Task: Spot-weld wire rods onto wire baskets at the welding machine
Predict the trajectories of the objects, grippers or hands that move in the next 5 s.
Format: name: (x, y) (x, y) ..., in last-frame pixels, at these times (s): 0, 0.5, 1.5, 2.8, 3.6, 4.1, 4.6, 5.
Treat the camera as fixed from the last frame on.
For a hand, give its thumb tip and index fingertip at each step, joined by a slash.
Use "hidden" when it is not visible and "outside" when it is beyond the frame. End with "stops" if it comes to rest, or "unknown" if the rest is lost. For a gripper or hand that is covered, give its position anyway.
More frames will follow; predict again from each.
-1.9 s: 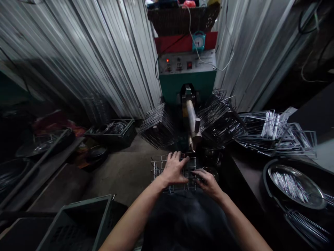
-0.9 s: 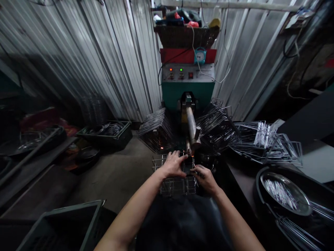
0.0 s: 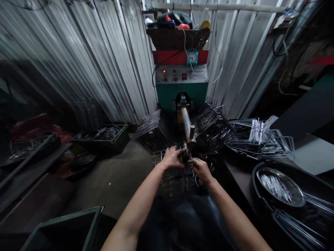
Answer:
wire basket: (175, 171) (178, 167) (177, 165) (174, 174) (183, 182) (192, 176) (193, 181) (192, 180)
small dark metal spacer plate: (190, 162) (192, 162) (218, 188) (233, 212) (257, 207) (274, 204) (209, 190) (192, 182)
left hand: (183, 167)/(184, 150) (184, 164)/(184, 148) (170, 165)/(169, 150) (164, 178)/(161, 162) (173, 191)/(173, 171) (185, 188)/(181, 166) (189, 192)/(187, 169) (188, 191)/(185, 168)
right hand: (189, 164)/(186, 163) (192, 163)/(191, 163) (219, 187)/(218, 185) (233, 212)/(230, 208) unknown

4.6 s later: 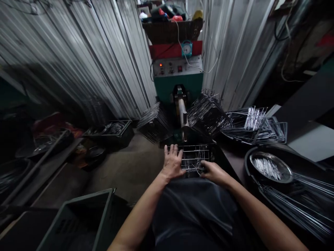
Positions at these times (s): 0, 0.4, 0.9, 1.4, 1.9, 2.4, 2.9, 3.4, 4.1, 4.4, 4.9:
wire basket: (188, 160) (188, 160) (186, 162) (185, 157) (186, 156) (186, 153) (185, 146) (185, 144) (183, 146) (183, 158) (170, 161)
small dark metal spacer plate: (201, 167) (187, 162) (186, 163) (182, 156) (183, 155) (184, 151) (188, 143) (187, 141) (216, 167) (218, 176) (211, 182)
left hand: (184, 169)/(182, 150) (183, 168)/(181, 150) (183, 169)/(179, 151) (180, 164)/(178, 145) (180, 162)/(179, 143) (181, 156)/(180, 140) (182, 149)/(179, 135) (182, 143)/(180, 132) (175, 146)/(167, 136) (174, 159)/(169, 142) (179, 169)/(181, 150)
right hand: (202, 174)/(200, 169) (192, 166)/(187, 163) (192, 168)/(188, 166) (191, 163)/(186, 162) (191, 160)/(187, 160) (190, 154)/(186, 153) (192, 146)/(189, 145) (191, 140)/(190, 138) (217, 163)/(216, 162) (216, 175)/(215, 174) (211, 184)/(208, 184)

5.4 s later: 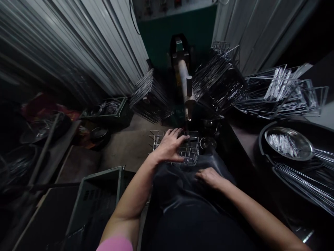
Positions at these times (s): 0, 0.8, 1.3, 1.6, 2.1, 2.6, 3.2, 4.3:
wire basket: (175, 147) (171, 145) (170, 144) (172, 147) (173, 146) (172, 142) (174, 140) (177, 136)
small dark metal spacer plate: (199, 176) (210, 159) (199, 144) (198, 146) (191, 142) (188, 140) (190, 137) (199, 135)
left hand: (183, 160)/(188, 137) (185, 153)/(185, 131) (187, 151)/(186, 130) (187, 154)/(188, 132) (187, 150)/(187, 129) (182, 147)/(184, 126) (184, 143)/(185, 122) (185, 133)/(184, 116)
right hand: (200, 178)/(197, 179) (211, 162)/(205, 158) (195, 144)/(197, 145) (196, 146)/(195, 146) (195, 148)/(190, 143) (192, 144)/(187, 142) (192, 139)/(189, 139) (195, 136)/(195, 128)

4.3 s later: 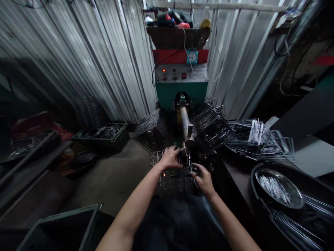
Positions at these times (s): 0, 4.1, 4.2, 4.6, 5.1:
wire basket: (173, 169) (188, 176) (188, 176) (192, 175) (190, 178)
small dark metal spacer plate: (195, 170) hidden (264, 202) (262, 196) (207, 188)
left hand: (181, 167)/(182, 150) (183, 187)/(176, 166) (183, 187)/(176, 167) (188, 186)/(180, 165) (188, 189)/(183, 167)
right hand: (191, 171)/(191, 163) (258, 201)/(260, 204) (261, 203)/(263, 206) (255, 195)/(251, 188) (209, 197)/(206, 189)

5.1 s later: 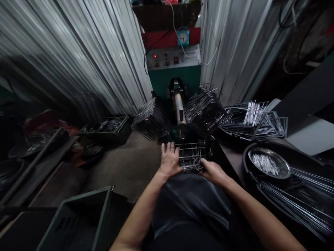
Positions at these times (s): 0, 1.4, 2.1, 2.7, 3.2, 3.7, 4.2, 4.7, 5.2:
wire basket: (185, 157) (186, 152) (183, 147) (183, 141) (181, 139) (182, 138) (180, 156) (165, 157) (164, 156)
small dark metal spacer plate: (200, 165) (182, 153) (182, 144) (187, 136) (208, 169) (213, 168) (205, 173) (188, 157) (181, 155)
left hand: (183, 166)/(178, 148) (179, 159)/(176, 142) (179, 149)/(175, 135) (180, 142)/(174, 129) (172, 143)/(161, 127) (171, 144)/(166, 133) (173, 165)/(168, 143) (179, 166)/(179, 145) (176, 164)/(179, 145)
right hand: (202, 171)/(200, 166) (189, 157)/(185, 158) (186, 148)/(183, 148) (189, 138)/(188, 138) (207, 165)/(208, 163) (213, 165)/(214, 164) (203, 173)/(201, 171) (184, 156)/(186, 158) (184, 161)/(179, 156)

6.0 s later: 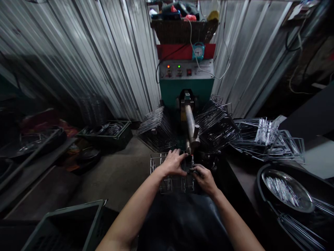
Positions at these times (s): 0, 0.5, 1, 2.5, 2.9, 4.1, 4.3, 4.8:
wire basket: (172, 172) (175, 168) (177, 163) (176, 164) (179, 167) (192, 178) (197, 177) (197, 180)
small dark metal spacer plate: (192, 169) (193, 161) (211, 189) hidden (272, 205) (304, 210) (245, 218) (207, 187)
left hand: (185, 176)/(187, 155) (186, 166)/(187, 148) (188, 161)/(186, 145) (168, 160)/(166, 148) unknown
right hand: (193, 172)/(189, 172) (192, 163)/(189, 163) (211, 188)/(209, 184) (273, 187)/(274, 188) (272, 204)/(273, 203) (288, 201)/(295, 198) (242, 215)/(245, 212) (208, 196)/(202, 190)

